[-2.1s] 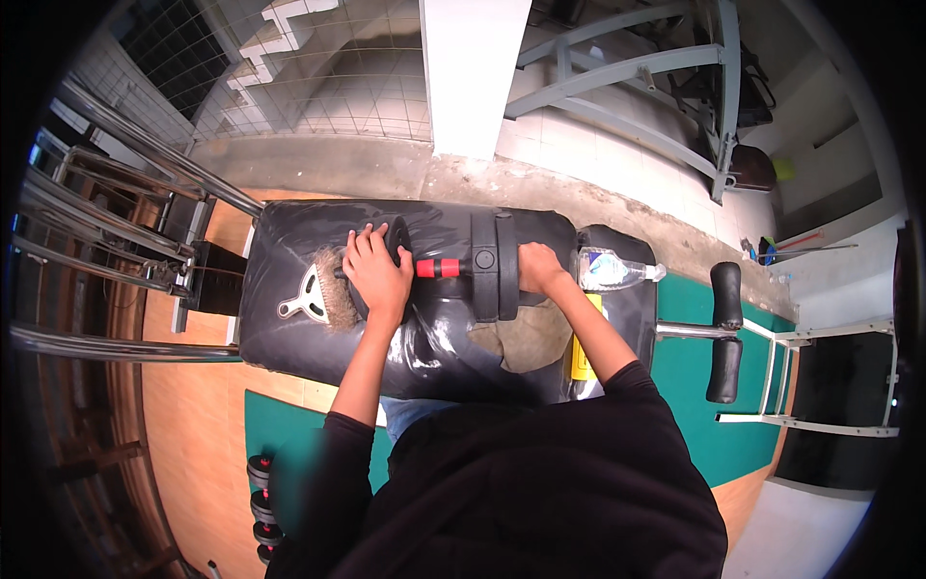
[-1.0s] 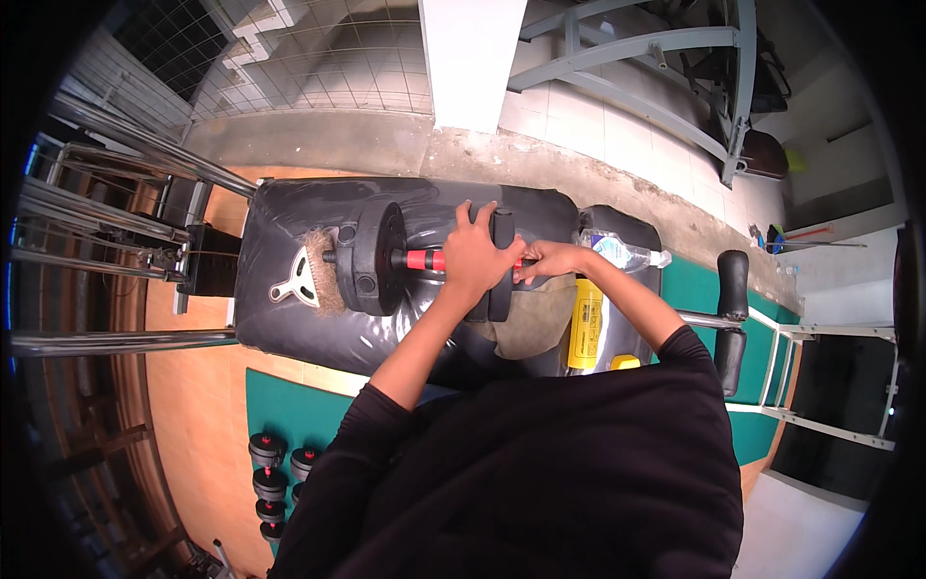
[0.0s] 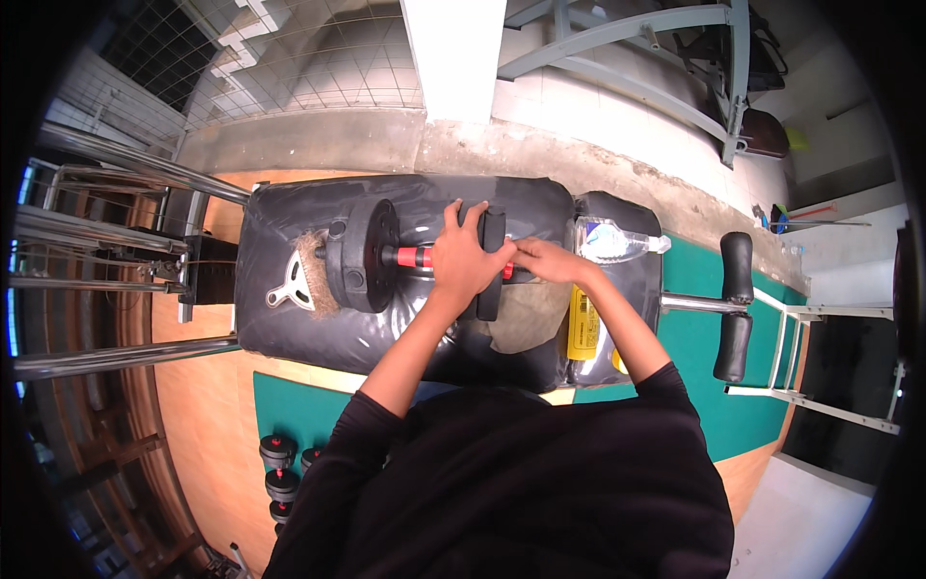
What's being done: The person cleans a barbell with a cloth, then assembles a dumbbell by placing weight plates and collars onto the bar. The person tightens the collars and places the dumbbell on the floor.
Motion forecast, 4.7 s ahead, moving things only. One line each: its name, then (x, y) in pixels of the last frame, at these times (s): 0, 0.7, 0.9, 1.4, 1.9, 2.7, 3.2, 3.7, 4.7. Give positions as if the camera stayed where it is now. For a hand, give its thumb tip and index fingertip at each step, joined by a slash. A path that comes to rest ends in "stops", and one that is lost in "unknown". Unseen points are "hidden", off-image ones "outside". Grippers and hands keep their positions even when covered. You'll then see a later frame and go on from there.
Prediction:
red star-shaped screw collar: (508, 269) (512, 261) (513, 265) (522, 263) (525, 264) (534, 261) (540, 262) stops
right hand: (508, 267)/(505, 252) (524, 276)/(524, 259) (519, 261)/(516, 255) (553, 243)/(544, 241) (545, 252)/(542, 244) (563, 255)/(554, 246) (566, 254)/(565, 247) (532, 280)/(537, 259) (547, 274)/(547, 263)

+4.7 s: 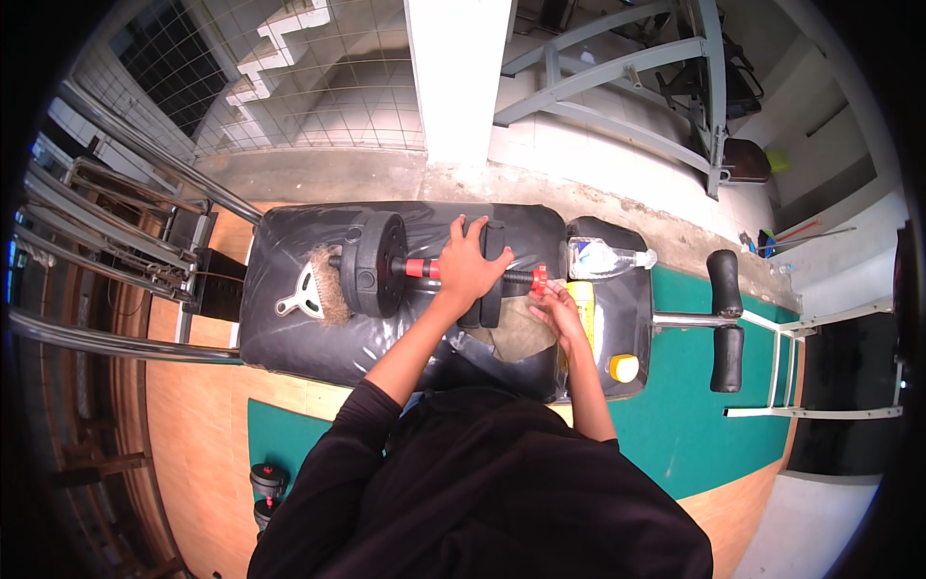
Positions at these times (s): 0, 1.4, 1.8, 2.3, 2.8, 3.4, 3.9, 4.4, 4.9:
red star-shaped screw collar: (538, 281) (550, 297) (546, 298) (539, 299) (543, 296) (521, 330) (580, 358) (588, 337) (592, 335)
beige cleaning cloth: (521, 329) (521, 329) (521, 329) (521, 329) (521, 329) (525, 317) (547, 358) (548, 333) (551, 327)
right hand: (542, 288)/(541, 280) (557, 284)/(550, 285) (550, 285)/(545, 288) (539, 278)/(536, 283) (549, 280)/(542, 286) (509, 336)/(520, 329) (556, 364)/(576, 371) (563, 341)/(583, 353) (563, 335)/(583, 346)

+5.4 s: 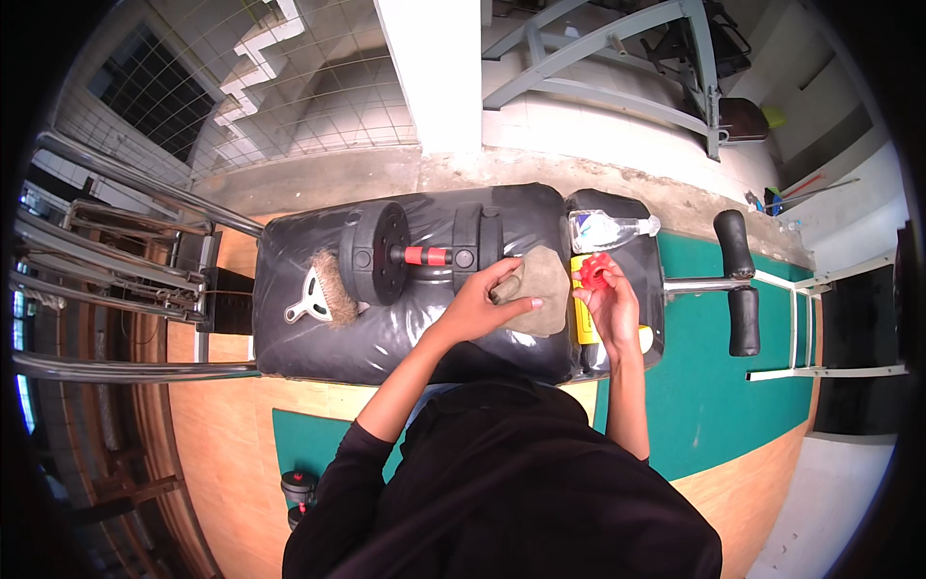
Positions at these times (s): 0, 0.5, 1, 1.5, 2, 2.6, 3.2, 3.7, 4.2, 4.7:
red star-shaped screw collar: (595, 274) (549, 278) (552, 289) (522, 275) (502, 235) (499, 272) (514, 266) (528, 283) (515, 277) (503, 279)
beige cleaning cloth: (534, 291) (533, 290) (539, 315) (577, 269) (542, 291) (562, 286) (548, 295) (547, 340) (544, 346) (562, 296)
left hand: (537, 303)/(532, 269) (530, 280)/(530, 260) (554, 311)/(557, 269) (515, 283)/(520, 253) (505, 243)/(495, 213) (480, 258)/(515, 239) (497, 248)/(523, 252) (527, 308)/(541, 257) (513, 297)/(522, 247) (477, 247)/(516, 267)
right hand: (607, 266)/(593, 251) (556, 278)/(556, 260) (562, 281)/(549, 280) (572, 277)/(569, 263) (558, 290)/(552, 273) (576, 271)/(577, 250) (548, 300)/(538, 261) (539, 316)/(530, 291) (578, 286)/(549, 279) (549, 296)/(555, 263)

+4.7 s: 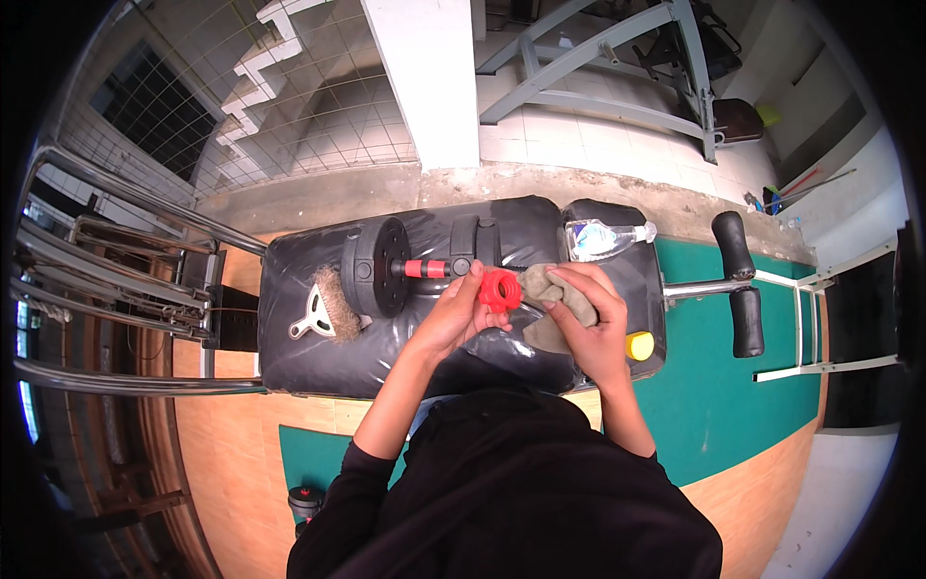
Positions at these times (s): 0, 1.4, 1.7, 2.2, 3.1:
red star-shaped screw collar: (499, 289) (516, 298) (526, 288) (539, 294) (536, 301)
beige cleaning cloth: (556, 303) (543, 328) (536, 347) (551, 345) (542, 351)
left hand: (473, 259)/(512, 277) (524, 279)/(519, 285) (534, 299)/(524, 278) (538, 321)/(545, 289) (529, 331)/(545, 277)
right hand: (544, 304)/(549, 271) (529, 327)/(543, 306) (535, 312)/(553, 289) (567, 287)/(557, 281) (545, 310)/(529, 307)

